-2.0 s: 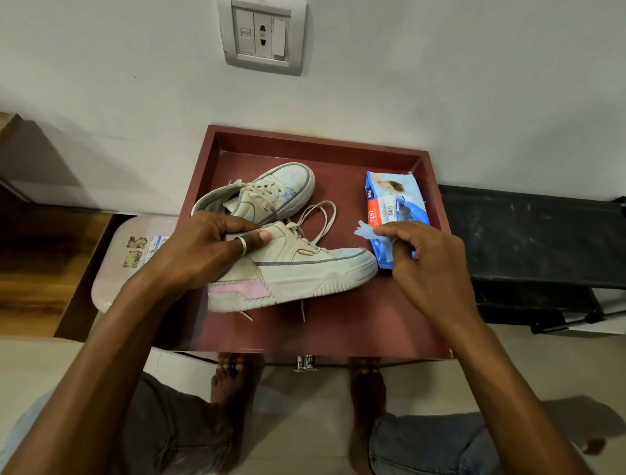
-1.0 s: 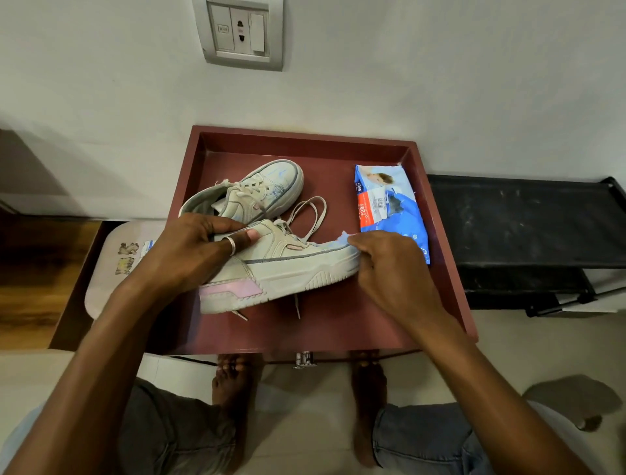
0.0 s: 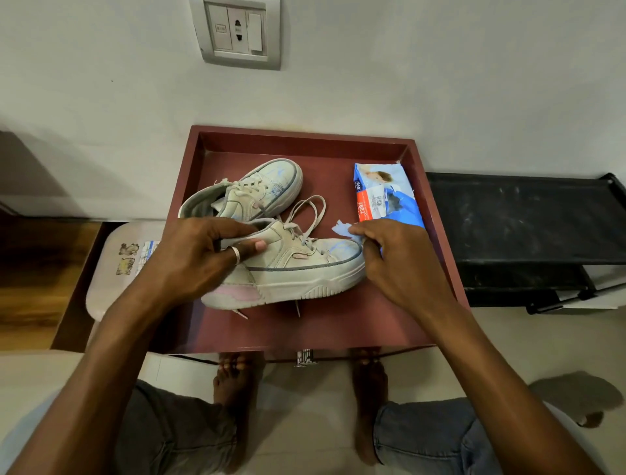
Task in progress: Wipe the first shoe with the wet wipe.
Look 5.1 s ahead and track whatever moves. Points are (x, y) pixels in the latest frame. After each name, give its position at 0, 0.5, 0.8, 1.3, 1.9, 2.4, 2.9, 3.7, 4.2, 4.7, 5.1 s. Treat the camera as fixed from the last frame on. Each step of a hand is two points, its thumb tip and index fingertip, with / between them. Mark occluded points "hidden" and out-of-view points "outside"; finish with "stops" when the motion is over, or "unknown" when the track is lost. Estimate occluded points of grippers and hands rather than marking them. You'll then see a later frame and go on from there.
white sneaker with pink heel patch: (281, 265) (282, 286) (283, 285) (284, 285) (283, 284) (283, 284) (285, 283) (285, 282) (286, 282) (284, 270) (285, 269)
light blue wet wipe: (344, 230) (323, 258) (337, 281) (336, 281) (340, 260) (334, 254) (345, 256) (331, 279) (349, 278) (370, 238) (355, 226)
left hand: (263, 244)/(272, 231) (265, 299)/(275, 271) (261, 293)/(273, 271) (262, 290)/(267, 277) (261, 289)/(268, 274) (261, 290)/(269, 276) (261, 289)/(270, 276) (263, 289)/(270, 277) (276, 281)/(271, 282) (267, 239)/(241, 266) (268, 235)/(255, 260)
right hand: (366, 237)/(356, 226) (344, 270)/(324, 265) (355, 284)/(340, 285) (353, 288)/(337, 289) (352, 262)/(349, 268) (347, 255)/(344, 263) (354, 255)/(353, 265) (345, 287)/(333, 292) (363, 283)/(357, 286) (381, 231)/(373, 221) (375, 228)/(359, 212)

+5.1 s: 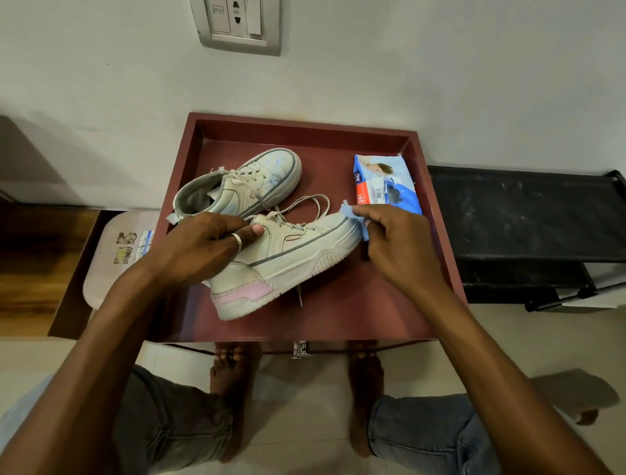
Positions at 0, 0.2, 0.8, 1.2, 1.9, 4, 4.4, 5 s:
light blue wet wipe: (353, 216) (312, 243) (341, 233) (282, 249) (271, 257) (237, 262) (263, 250) (295, 235)
left hand: (264, 223)/(250, 249) (262, 223)/(252, 248) (262, 221)/(257, 248) (262, 220)/(259, 249) (261, 218)/(253, 246) (245, 187)/(248, 239) unknown
right hand: (373, 218)/(358, 203) (340, 269)/(314, 243) (357, 243)/(344, 220) (312, 269)/(290, 252) (299, 270)/(280, 264) (252, 262)/(240, 243) unknown

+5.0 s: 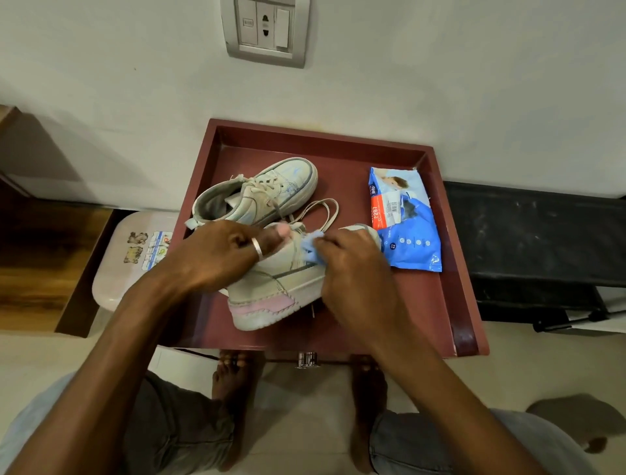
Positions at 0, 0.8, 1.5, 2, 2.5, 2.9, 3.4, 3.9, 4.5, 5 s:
white sneaker with pink heel patch: (295, 271) (294, 275) (295, 275) (295, 276) (295, 276) (298, 269) (297, 268) (298, 266) (297, 261) (300, 258)
light blue wet wipe: (312, 246) (349, 255) (356, 257) (359, 248) (351, 239) (377, 241) (368, 229) (362, 230) (342, 242) (310, 261)
left hand: (283, 233)/(286, 253) (287, 266)/(296, 237) (287, 270)/(298, 240) (285, 273)/(297, 244) (286, 268)/(297, 243) (283, 256)/(293, 244) (285, 252)/(288, 254) (289, 249)/(288, 255) (289, 238)/(286, 251) (291, 236)/(288, 247)
right hand: (326, 269)/(311, 252) (361, 260)/(359, 260) (370, 263)/(362, 263) (375, 246)/(367, 251) (362, 245)/(354, 251) (382, 246)/(382, 230) (382, 230)/(376, 215) (375, 238)/(370, 222) (355, 259)/(351, 236) (326, 282)/(318, 257)

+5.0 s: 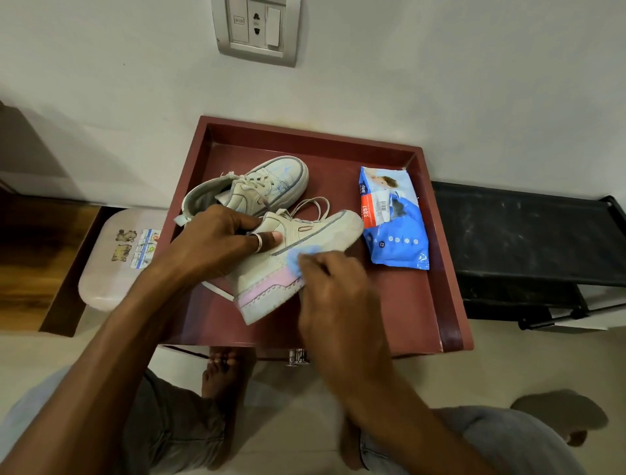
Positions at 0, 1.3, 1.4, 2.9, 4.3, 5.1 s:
white sneaker with pink heel patch: (290, 256) (293, 248) (294, 251) (315, 289) (311, 266) (335, 296)
light blue wet wipe: (299, 259) (258, 278) (294, 257) (353, 248) (311, 291) (395, 280)
left hand: (281, 233)/(278, 244) (285, 221)/(270, 237) (285, 220)/(273, 234) (316, 290)/(298, 290) (262, 203)/(261, 199) (277, 232)/(276, 204)
right hand: (315, 279)/(307, 254) (269, 300)/(262, 284) (312, 271)/(299, 257) (365, 252)/(356, 241) (298, 296)/(309, 275) (382, 299)/(388, 269)

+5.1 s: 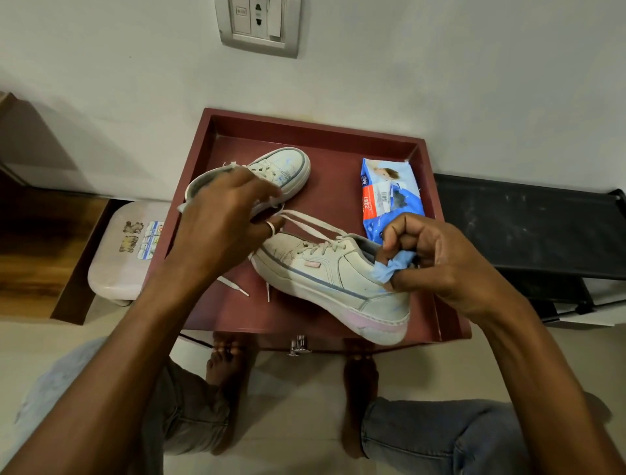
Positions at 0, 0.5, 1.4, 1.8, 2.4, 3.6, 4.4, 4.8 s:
white sneaker with pink heel patch: (333, 281) (359, 298) (319, 263) (308, 250) (324, 233) (311, 228) (299, 244) (294, 249)
light blue wet wipe: (392, 266) (407, 245) (351, 214) (340, 213) (258, 235) (257, 237) (300, 227) (315, 228)
left hand: (277, 220)/(277, 193) (287, 262)/(283, 253) (279, 306)/(273, 258) (290, 280)/(264, 209) (292, 265)/(253, 175) (277, 262)/(243, 187) (282, 298)/(262, 236) (277, 302)/(263, 250)
right hand: (379, 285)/(385, 255) (403, 258)/(403, 235) (361, 217)/(359, 202) (360, 220)/(349, 199) (282, 251)/(262, 233) (271, 254)/(263, 237) (314, 244)/(300, 234) (335, 240)/(321, 226)

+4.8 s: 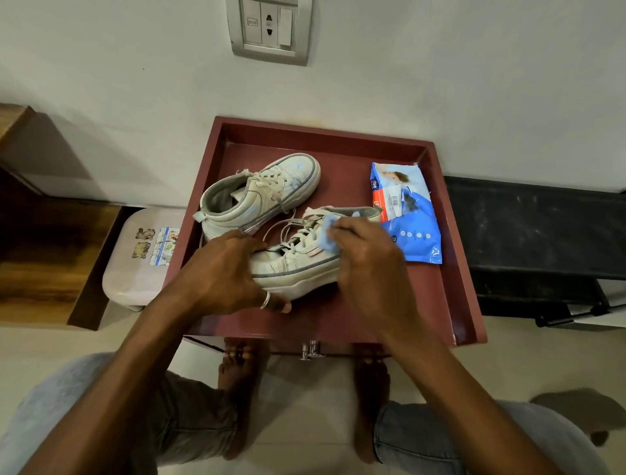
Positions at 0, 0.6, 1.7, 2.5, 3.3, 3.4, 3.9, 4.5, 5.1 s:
light blue wet wipe: (329, 233) (283, 253) (361, 220) (315, 243) (335, 221) (355, 208) (324, 230) (348, 233) (320, 231)
left hand: (294, 308)/(276, 256) (283, 311)/(273, 261) (281, 310)/(286, 268) (276, 312)/(286, 276) (278, 312)/(287, 281) (279, 312)/(286, 280) (283, 313)/(291, 279) (280, 309)/(285, 278) (283, 305)/(286, 276)
right hand: (349, 245)/(334, 232) (302, 280)/(284, 271) (367, 232)/(364, 221) (319, 263)/(308, 255) (352, 242)/(332, 228) (378, 239)/(361, 215) (334, 258)/(318, 241) (358, 262)/(346, 234) (343, 257)/(321, 239)

